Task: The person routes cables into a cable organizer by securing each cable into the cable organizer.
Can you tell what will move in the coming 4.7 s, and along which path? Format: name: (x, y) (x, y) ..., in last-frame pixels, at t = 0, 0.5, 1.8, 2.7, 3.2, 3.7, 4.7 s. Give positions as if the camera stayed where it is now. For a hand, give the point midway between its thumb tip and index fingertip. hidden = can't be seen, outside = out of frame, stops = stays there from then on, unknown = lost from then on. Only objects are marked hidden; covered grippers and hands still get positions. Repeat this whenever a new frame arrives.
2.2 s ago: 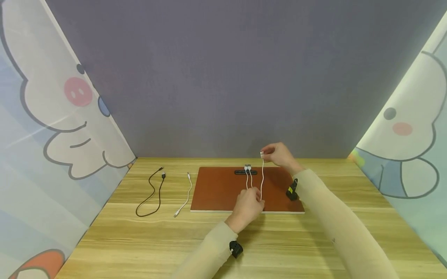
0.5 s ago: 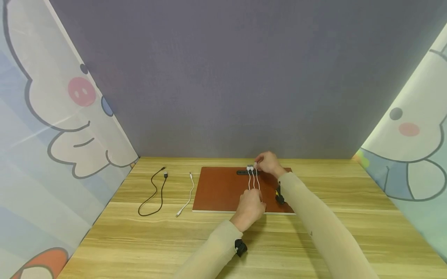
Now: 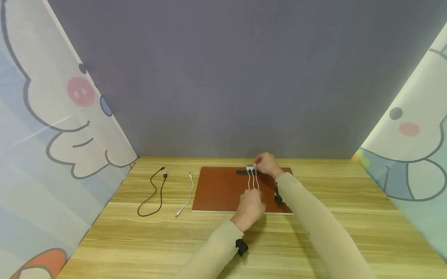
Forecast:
left hand: (263, 210) (265, 211) (261, 213) (237, 187) (218, 171) (198, 170) (191, 181)

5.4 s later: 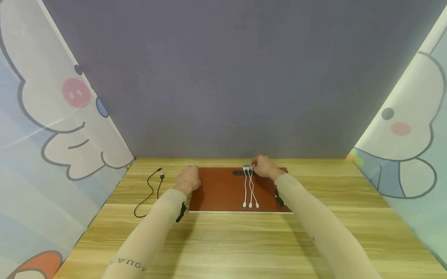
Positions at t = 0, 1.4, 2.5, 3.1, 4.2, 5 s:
white USB cable: hidden (207, 194) (227, 181) (232, 179) (242, 179) (242, 180)
left hand: (194, 180) (217, 171) (227, 158) (230, 155) (241, 159) (241, 164)
right hand: (251, 167) (238, 182) (226, 205) (234, 207) (245, 209) (242, 209)

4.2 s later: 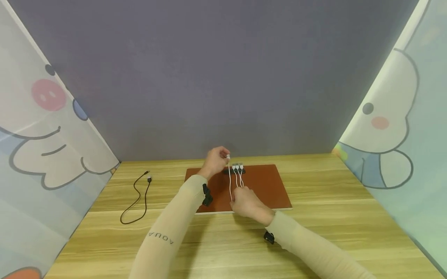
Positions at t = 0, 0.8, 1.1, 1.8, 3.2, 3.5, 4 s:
left hand: (230, 158) (230, 163) (230, 165) (229, 168) (206, 164) (190, 165) (161, 171)

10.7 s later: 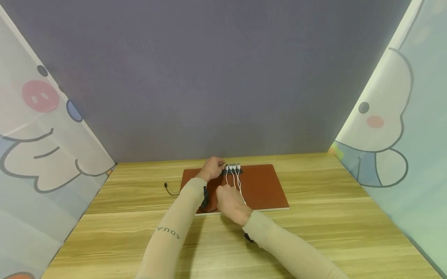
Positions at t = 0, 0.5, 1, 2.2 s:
left hand: (224, 166) (220, 170) (220, 182) (212, 195)
right hand: (220, 207) (222, 205) (244, 197) (258, 204)

